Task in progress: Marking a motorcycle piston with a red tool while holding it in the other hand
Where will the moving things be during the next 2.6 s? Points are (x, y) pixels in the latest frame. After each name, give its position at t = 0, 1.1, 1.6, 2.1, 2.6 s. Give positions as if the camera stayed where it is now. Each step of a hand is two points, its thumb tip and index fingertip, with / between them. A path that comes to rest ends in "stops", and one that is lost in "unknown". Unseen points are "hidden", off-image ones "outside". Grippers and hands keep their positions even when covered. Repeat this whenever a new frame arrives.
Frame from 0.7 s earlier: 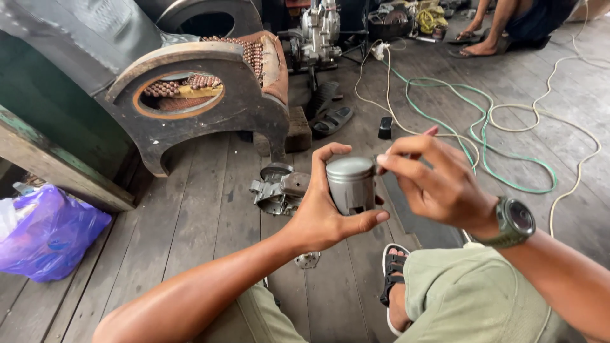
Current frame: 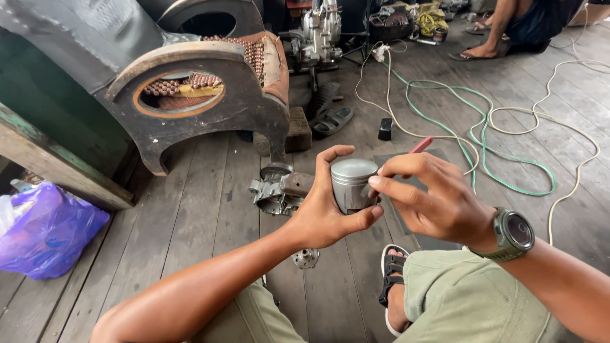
thin red-handled marking tool: (401, 164) (413, 149) (405, 161) (416, 150) (414, 167)
left hand: (379, 212)/(354, 155) (372, 198)/(358, 160) (373, 200)/(361, 155) (377, 201)/(362, 154) (380, 208)/(363, 156)
right hand: (393, 188)/(376, 183) (404, 161)/(389, 159) (394, 183)/(377, 181) (404, 166)/(388, 162) (392, 188)/(376, 182)

